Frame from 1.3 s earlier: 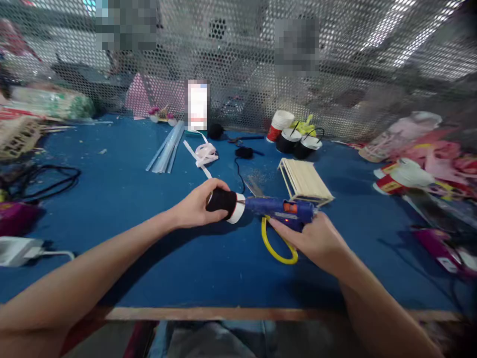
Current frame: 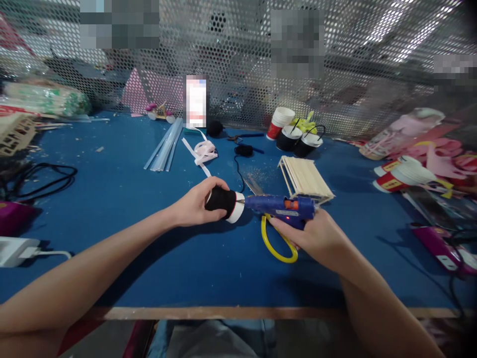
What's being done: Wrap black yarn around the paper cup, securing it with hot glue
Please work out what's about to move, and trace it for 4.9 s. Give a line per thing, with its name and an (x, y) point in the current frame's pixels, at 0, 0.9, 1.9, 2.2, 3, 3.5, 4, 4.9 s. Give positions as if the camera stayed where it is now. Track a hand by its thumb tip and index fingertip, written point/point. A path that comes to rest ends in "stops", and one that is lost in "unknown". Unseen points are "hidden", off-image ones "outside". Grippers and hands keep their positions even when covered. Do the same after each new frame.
paper cup wrapped in black yarn: (224, 202) (224, 201) (224, 199) (225, 197) (235, 212) (237, 211) (239, 222) (243, 225)
blue hot glue gun: (285, 209) (285, 212) (299, 179) (319, 161) (316, 179) stops
left hand: (224, 212)/(228, 192) (226, 208)/(226, 190) (225, 206)/(225, 187) (225, 204)/(224, 186) (229, 225)/(246, 191) (234, 227)/(240, 192) (241, 227)/(238, 210) (239, 243)/(246, 208)
right hand: (272, 220)/(289, 234) (272, 221)/(276, 225) (290, 191)/(294, 194) (314, 165)/(324, 175) (233, 198)/(231, 196) (250, 188)/(251, 192) (268, 190)/(265, 180) (254, 196)/(253, 193)

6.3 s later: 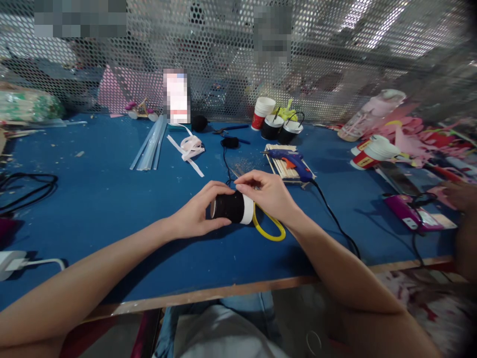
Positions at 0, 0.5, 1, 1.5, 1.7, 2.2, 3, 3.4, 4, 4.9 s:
paper cup wrapped in black yarn: (233, 207) (232, 211) (233, 214) (224, 201) (224, 202) (220, 196) stops
blue hot glue gun: (293, 161) (293, 161) (293, 161) (291, 158) (289, 157) (286, 163) (271, 196) (271, 199) (271, 198) (273, 196)
left hand: (230, 221)/(236, 194) (226, 224)/(239, 199) (226, 229)/(241, 200) (218, 213)/(230, 189) (222, 217)/(230, 189) (216, 208)/(226, 185) (214, 206)/(223, 182) (214, 206)/(223, 182) (213, 207)/(221, 184) (213, 206)/(223, 186)
right hand: (239, 186)/(236, 185) (234, 189)/(232, 183) (233, 180)/(233, 176) (294, 169)/(298, 170) (295, 168)/(297, 166) (274, 180)/(280, 186) (264, 205)/(262, 206) (265, 206)/(262, 206) (266, 206)/(263, 208) (268, 205)/(268, 209)

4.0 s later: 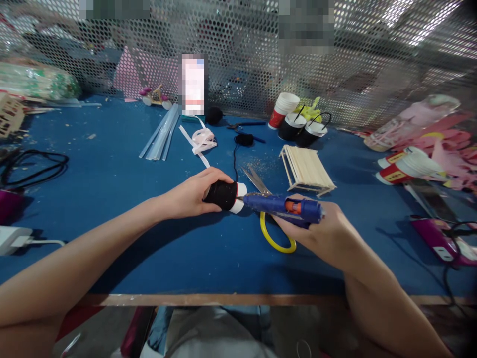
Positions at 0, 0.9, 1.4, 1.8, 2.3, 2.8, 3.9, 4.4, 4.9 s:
blue hot glue gun: (289, 208) (292, 205) (294, 202) (288, 192) (289, 192) (291, 199) (287, 205) (285, 205) (289, 201)
right hand: (281, 215)/(276, 216) (283, 214)/(283, 218) (282, 211)/(289, 219) (278, 203)/(283, 208) (276, 204)/(288, 213) (277, 208)/(282, 211) (276, 216)/(279, 215) (276, 215)/(277, 213) (274, 211)/(281, 212)

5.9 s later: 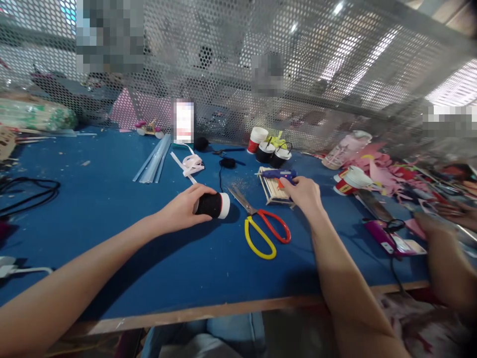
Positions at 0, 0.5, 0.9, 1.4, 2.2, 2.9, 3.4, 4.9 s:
paper cup wrapped in black yarn: (213, 205) (230, 218) (229, 221) (223, 226) (229, 223) (228, 217) (225, 221) (217, 211)
left hand: (210, 217)/(216, 196) (219, 226)/(233, 215) (218, 232)/(233, 216) (220, 240)/(227, 214) (222, 236)/(233, 214) (223, 236)/(226, 198) (226, 234)/(226, 209) (215, 224)/(222, 201)
right hand: (282, 179)/(288, 184) (244, 190)/(230, 205) (231, 200)/(231, 203) (241, 190)/(241, 196) (234, 199)/(236, 206) (234, 199)/(238, 202) (232, 201)/(236, 204) (286, 187)/(289, 181)

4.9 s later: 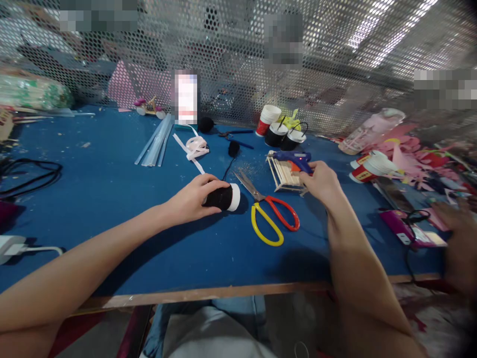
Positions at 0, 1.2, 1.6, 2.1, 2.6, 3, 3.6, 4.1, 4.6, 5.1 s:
blue hot glue gun: (295, 160) (272, 195) (272, 198) (271, 202) (269, 204) (275, 198) (278, 198) stops
left hand: (220, 210)/(228, 186) (218, 206)/(227, 183) (218, 205)/(226, 183) (218, 205)/(225, 181) (218, 206)/(225, 182) (215, 205)/(227, 187) (215, 204)/(228, 193) (214, 202)/(229, 196) (213, 203)/(230, 197) (215, 204)/(228, 193)
right hand: (298, 173)/(302, 166) (259, 206)/(266, 206) (261, 208)/(265, 205) (263, 211)/(263, 208) (264, 213)/(263, 210) (265, 208)/(268, 205) (269, 209)/(271, 212) (268, 205)/(273, 209) (268, 203)/(274, 209) (270, 207)/(276, 214)

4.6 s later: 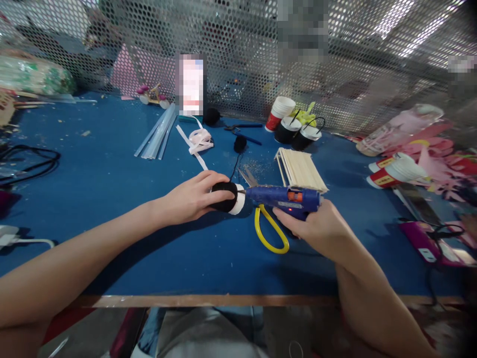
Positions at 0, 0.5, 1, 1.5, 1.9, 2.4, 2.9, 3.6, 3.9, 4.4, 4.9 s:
paper cup wrapped in black yarn: (227, 198) (225, 196) (223, 192) (223, 195) (226, 198) (228, 198) (227, 199) (231, 209) (233, 208) (236, 206) (231, 197)
blue hot glue gun: (289, 200) (288, 201) (312, 175) stops
left hand: (213, 202)/(232, 197) (216, 204)/(230, 193) (217, 205)/(227, 185) (219, 207)/(230, 190) (219, 210)/(233, 197) (222, 211)/(236, 193) (225, 215)/(236, 183) (228, 226)/(235, 193) (229, 228)/(239, 194) (229, 224)/(242, 198) (231, 214)/(230, 178)
right hand: (274, 208)/(281, 214) (277, 212)/(283, 220) (295, 188)/(300, 186) unknown

